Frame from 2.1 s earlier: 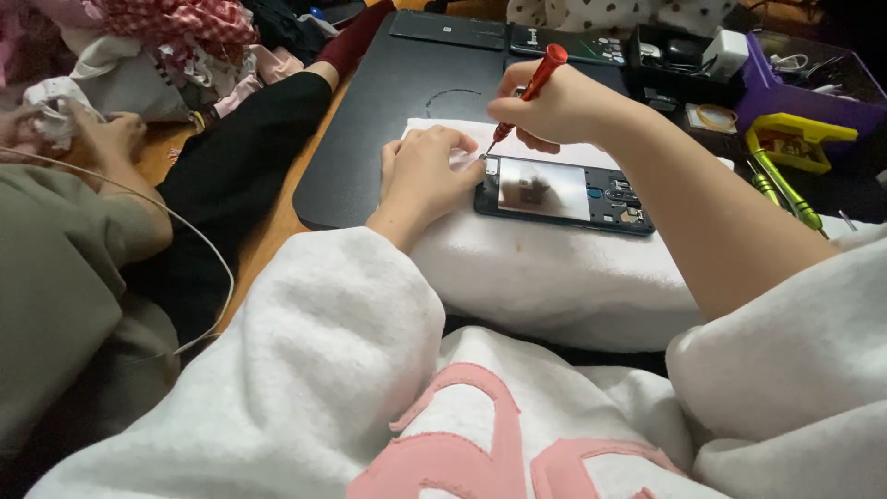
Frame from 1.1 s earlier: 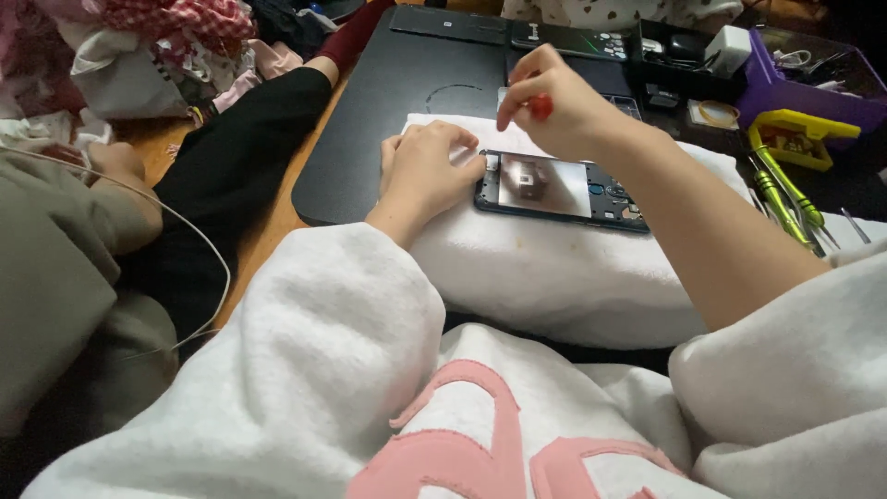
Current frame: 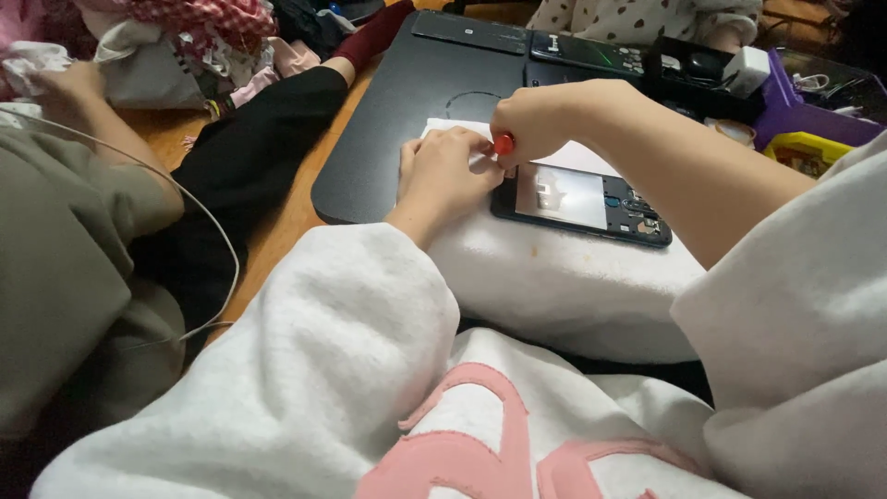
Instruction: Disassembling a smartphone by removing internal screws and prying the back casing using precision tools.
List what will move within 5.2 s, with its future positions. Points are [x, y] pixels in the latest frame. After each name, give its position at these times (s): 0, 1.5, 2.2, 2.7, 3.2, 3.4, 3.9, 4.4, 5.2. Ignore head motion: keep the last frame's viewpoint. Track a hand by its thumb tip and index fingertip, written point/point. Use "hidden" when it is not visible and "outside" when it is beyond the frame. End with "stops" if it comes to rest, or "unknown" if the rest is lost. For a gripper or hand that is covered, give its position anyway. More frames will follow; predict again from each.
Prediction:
red precision screwdriver: [503, 144] [656, 109] [655, 117] [735, 211] [757, 245] [750, 247] [748, 233] stops
left hand: [500, 169]/[490, 153] [495, 165]/[491, 157] [495, 165]/[492, 154] [468, 145]/[467, 134] [365, 121]/[333, 103] [370, 126]/[337, 111] [370, 135]/[334, 110] [495, 151]/[532, 145] [476, 146]/[512, 139]
right hand: [511, 166]/[518, 159] [633, 117]/[629, 112] [631, 117]/[625, 114] [694, 210]/[686, 199] [734, 240]/[700, 250] [730, 240]/[692, 244] [732, 205]/[707, 199] [501, 196]/[515, 148] [498, 163]/[520, 157]

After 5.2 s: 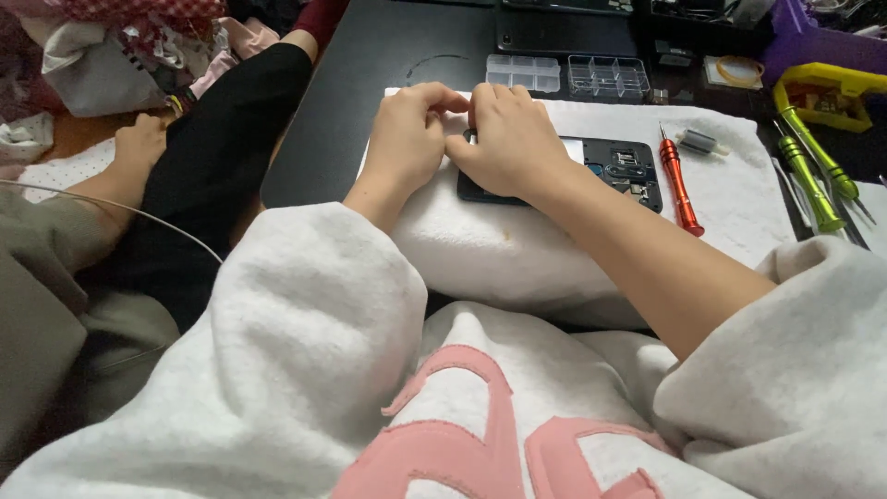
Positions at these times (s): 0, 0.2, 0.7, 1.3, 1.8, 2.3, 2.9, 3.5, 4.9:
opened dark blue smartphone: [560, 171] [560, 172] [560, 172] [561, 164] [562, 164] [572, 165] [571, 165] [570, 168] [573, 157]
left hand: [427, 122]/[464, 110] [427, 121]/[464, 109] [438, 120]/[462, 110] [429, 110]/[463, 87] [430, 112]/[461, 90] [431, 109]/[460, 89] [433, 105]/[457, 88] [433, 107]/[455, 91] [477, 118]/[462, 61]
right hand: [454, 138]/[478, 128] [456, 140]/[478, 131] [459, 144]/[464, 128] [453, 129]/[452, 123] [454, 129]/[458, 127] [459, 126]/[465, 131] [460, 121]/[458, 121] [463, 131]/[467, 125] [467, 85]/[470, 96]

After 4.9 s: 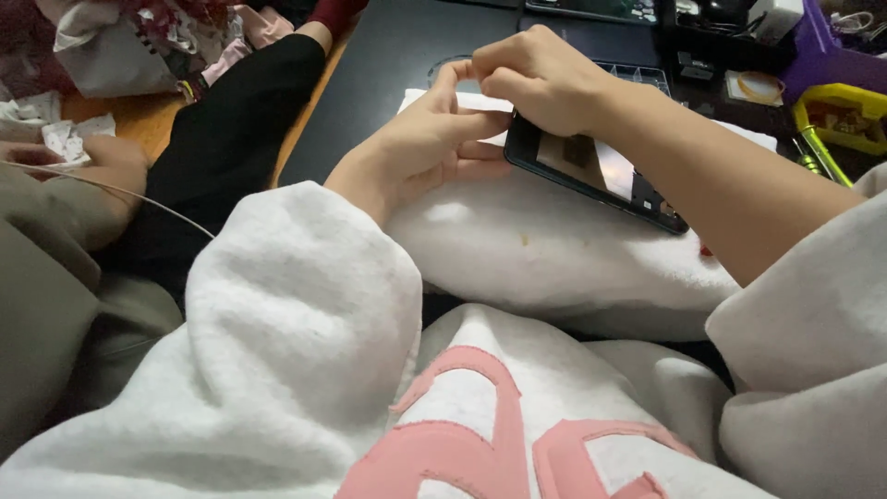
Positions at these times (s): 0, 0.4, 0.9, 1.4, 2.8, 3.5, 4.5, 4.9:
opened dark blue smartphone: [599, 166] [602, 161] [598, 167] [588, 163] [587, 158] [526, 151] [524, 152] [526, 143]
left hand: [505, 122]/[490, 64] [512, 123]/[489, 57] [503, 131]/[489, 76] [493, 111]/[471, 74] [480, 118]/[473, 84] [432, 126]/[432, 97] [578, 204]/[595, 138] [577, 173]/[590, 127]
right hand: [495, 88]/[496, 99] [493, 71]/[489, 82] [491, 80]/[491, 88] [496, 98]/[499, 98] [505, 147]/[488, 108] [601, 223]/[606, 127] [648, 185]/[641, 153] [655, 183]/[628, 170]

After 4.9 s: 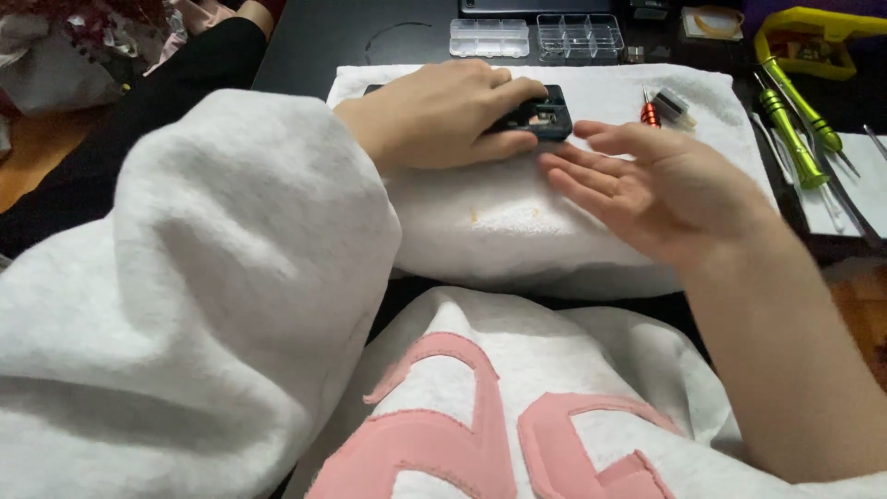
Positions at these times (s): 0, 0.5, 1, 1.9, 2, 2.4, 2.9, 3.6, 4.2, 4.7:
opened dark blue smartphone: [468, 114] [476, 96] [476, 98] [476, 100] [477, 100] [475, 104] [472, 106] [466, 109] [471, 106] [477, 102]
left hand: [524, 141]/[535, 90] [537, 93]/[543, 90] [528, 79]/[524, 106] [522, 108]/[538, 89] [521, 105]/[534, 89] [532, 114]/[530, 99] [508, 15]/[531, 47] [423, 41]/[450, 46] [394, 97]/[409, 100] [522, 105]/[506, 119]
right hand: [601, 143]/[579, 132] [573, 106]/[548, 103] [570, 115]/[546, 95] [553, 118]/[576, 93] [553, 118]/[572, 90] [552, 119]/[573, 92] [552, 125]/[573, 96] [549, 131]/[569, 96] [549, 132]/[570, 87] [554, 126]/[575, 93]

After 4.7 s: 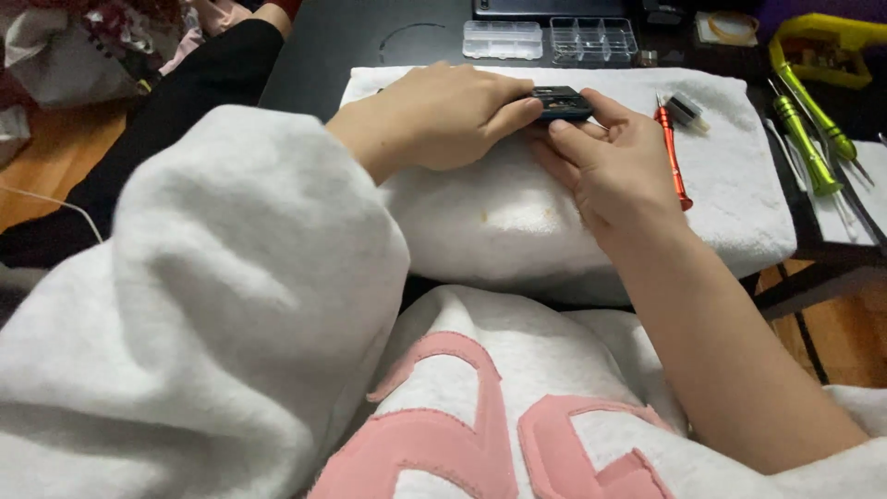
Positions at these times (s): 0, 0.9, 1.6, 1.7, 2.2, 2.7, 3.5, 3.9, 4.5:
left hand: [530, 109]/[514, 122] [533, 104]/[511, 124] [530, 110]/[507, 130] [529, 109]/[510, 125] [549, 120]/[508, 122] [570, 127]/[562, 104] [582, 116]/[552, 115] [565, 96]/[535, 122] [542, 142]/[538, 104]
right hand: [562, 130]/[582, 97] [579, 121]/[558, 100] [581, 128]/[570, 101] [577, 126]/[568, 103] [584, 131]/[575, 105] [584, 136]/[561, 101] [583, 138]/[563, 105] [582, 134]/[568, 104] [578, 133]/[573, 109]

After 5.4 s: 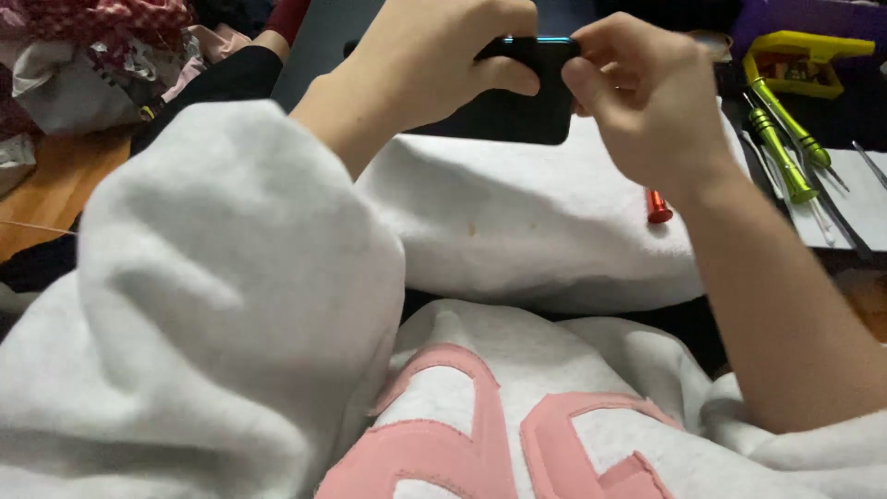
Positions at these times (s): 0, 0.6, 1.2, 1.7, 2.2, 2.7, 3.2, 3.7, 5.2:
opened dark blue smartphone: [464, 90] [462, 138] [457, 142] [457, 144] [456, 148] [456, 149] [462, 153] [465, 151] [454, 147]
left hand: [529, 85]/[512, 55] [530, 171]/[481, 83] [529, 153]/[463, 74] [528, 148]/[447, 61] [526, 155]/[441, 68] [527, 148]/[441, 65] [534, 156]/[435, 72] [542, 174]/[439, 66] [567, 176]/[567, 140]
right hand: [570, 77]/[563, 50] [568, 178]/[553, 161] [569, 163]/[562, 160] [558, 170]/[513, 132] [564, 165]/[475, 125] [558, 158]/[462, 114] [566, 162]/[457, 127] [565, 171]/[473, 122] [545, 160]/[529, 170]

